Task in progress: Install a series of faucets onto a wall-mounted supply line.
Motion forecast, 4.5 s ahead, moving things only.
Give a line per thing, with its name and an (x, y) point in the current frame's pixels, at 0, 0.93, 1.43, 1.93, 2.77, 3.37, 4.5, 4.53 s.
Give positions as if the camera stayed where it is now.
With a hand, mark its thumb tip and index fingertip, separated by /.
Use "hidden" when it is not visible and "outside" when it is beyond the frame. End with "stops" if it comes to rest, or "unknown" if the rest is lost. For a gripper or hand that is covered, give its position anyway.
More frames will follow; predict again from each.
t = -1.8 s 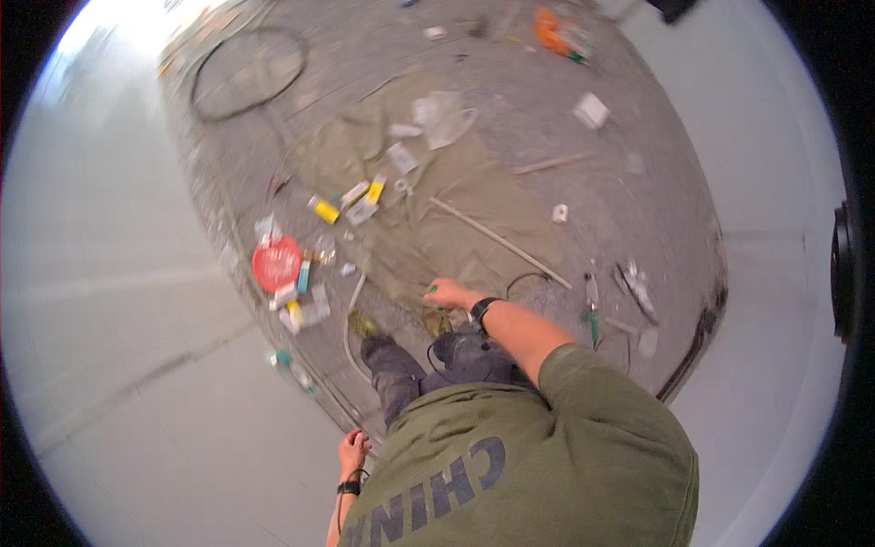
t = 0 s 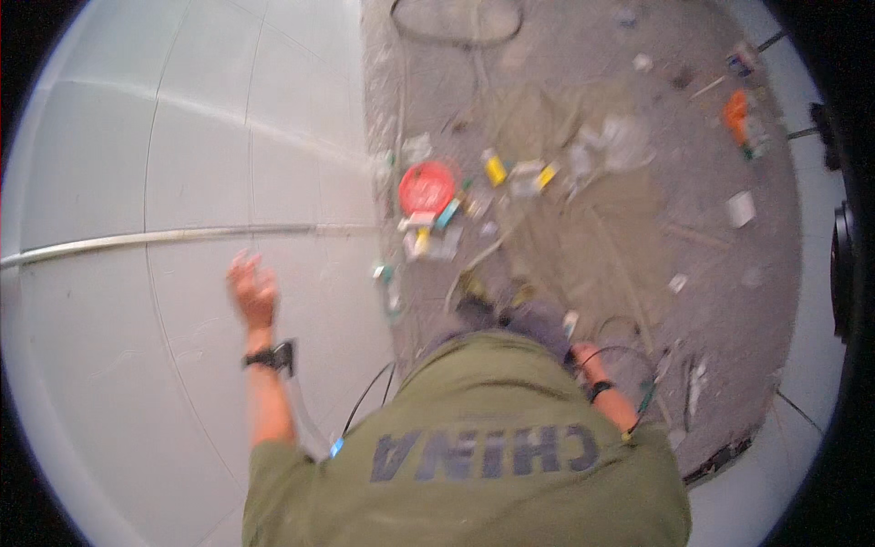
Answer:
left hand: (266, 286)/(258, 273) (179, 302)/(164, 286) (186, 310)/(170, 297) (177, 311)/(162, 295) (180, 307)/(167, 293) (182, 307)/(169, 289) stops
right hand: (571, 350)/(570, 353) (563, 312)/(560, 318) (565, 293)/(562, 297) (567, 319)/(566, 321) (586, 323)/(582, 326) (581, 319)/(579, 323) (606, 281)/(606, 284) (603, 281)/(603, 283)

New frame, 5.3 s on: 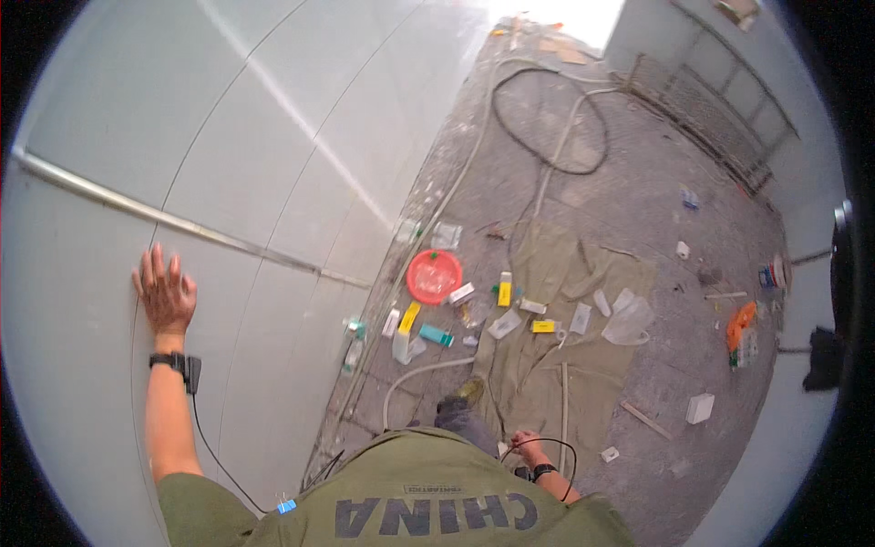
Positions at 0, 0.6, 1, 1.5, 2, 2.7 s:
left hand: (176, 279)/(170, 257) (222, 273)/(211, 255) (394, 258)/(389, 257) (421, 124)/(417, 127) (429, 104)/(423, 109) outside
right hand: (516, 430)/(512, 435) (551, 412)/(547, 415) (577, 341)/(575, 347) (579, 267)/(583, 271) (616, 93)/(614, 97) (605, 66)/(604, 67)

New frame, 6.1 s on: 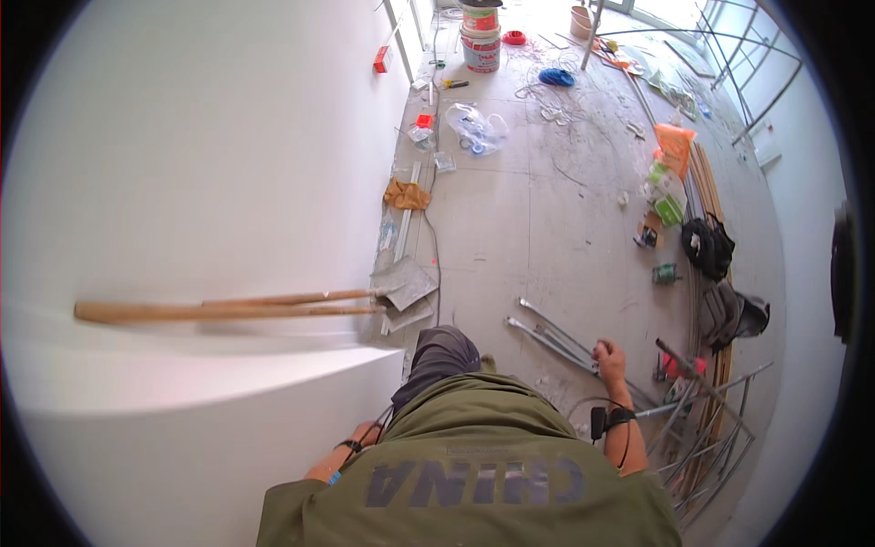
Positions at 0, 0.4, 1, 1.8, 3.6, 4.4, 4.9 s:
translucent plastic bag of plumbing parts: (474, 129) (474, 129) (474, 129) (474, 115) (581, 457) (555, 534) outside
left hand: (384, 426)/(380, 426) (384, 309)/(379, 313) (413, 147)/(411, 151) (457, 116)/(451, 117) (646, 449)/(634, 455) outside outside
right hand: (599, 350)/(597, 349) (600, 338)/(601, 338) (545, 187)/(540, 197) (496, 213)/(487, 218) (408, 365)/(406, 361) (364, 540)/(366, 539) outside

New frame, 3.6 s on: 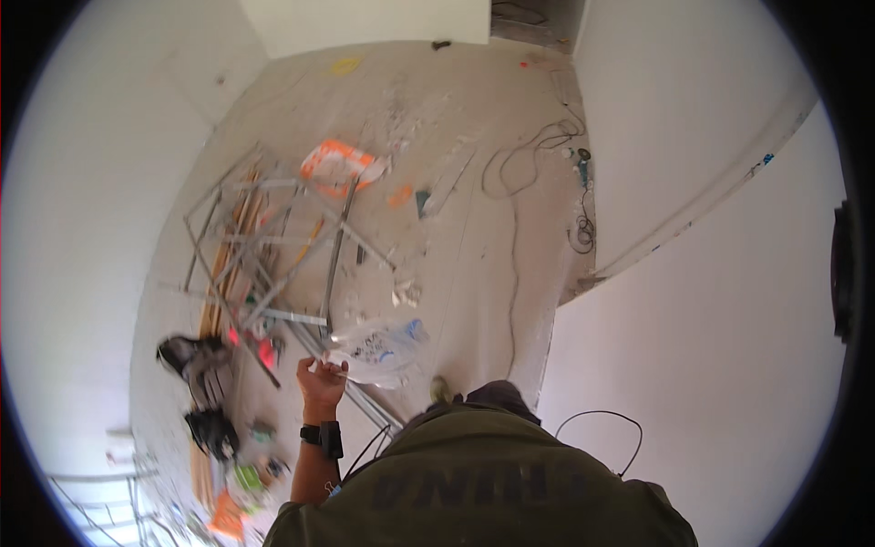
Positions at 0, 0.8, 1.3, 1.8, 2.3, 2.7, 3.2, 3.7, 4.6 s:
translucent plastic bag of plumbing parts: (380, 350) (396, 209) (441, 105) (475, 39) (508, 10) outside outside outside outside
left hand: (314, 360)/(326, 353) (368, 185)/(372, 192) (419, 83)/(420, 88) (458, 23)/(461, 27) outside outside outside outside outside
right hand: (532, 436)/(533, 436) (587, 216)/(585, 219) (576, 162)/(579, 166) (576, 46)/(576, 50) (581, 78)/(582, 80) (569, 22)/(567, 24) outside outside outside

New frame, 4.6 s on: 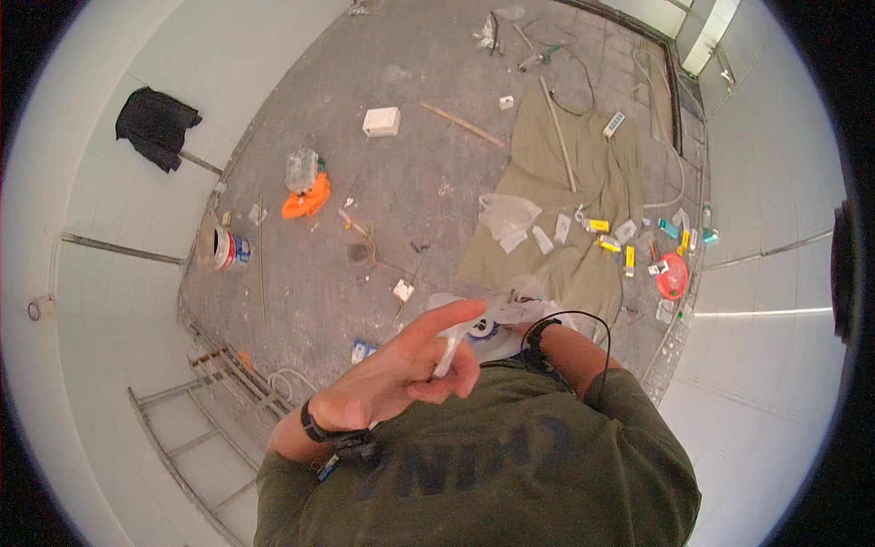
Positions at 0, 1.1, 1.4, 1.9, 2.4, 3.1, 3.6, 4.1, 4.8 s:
translucent plastic bag of plumbing parts: (492, 323) outside outside outside outside outside outside outside outside
chrome faucet: hidden (451, 23) outside outside outside outside outside outside outside
left hand: (369, 423)/(482, 302) outside outside outside outside outside outside outside outside
right hand: (482, 328)/(478, 316) (455, 21)/(448, 24) outside outside outside outside outside outside outside

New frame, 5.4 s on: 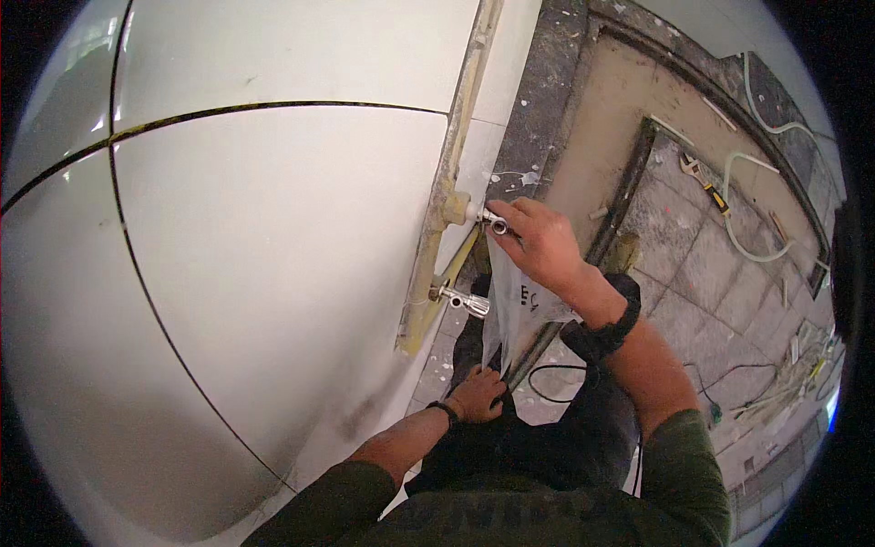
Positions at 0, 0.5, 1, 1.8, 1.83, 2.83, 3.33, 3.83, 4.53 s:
translucent plastic bag of plumbing parts: (515, 299) (518, 282) (521, 286) (522, 290) (522, 291) (525, 292) (527, 294) (518, 288) (519, 292)
right hand: (498, 232)/(495, 206) (498, 219)/(504, 226) (495, 202)/(500, 205) (488, 217)/(487, 232) (487, 212)/(485, 233) (484, 231)/(492, 223) (483, 242)/(494, 250) (484, 206)/(484, 241) (485, 239)/(495, 237)

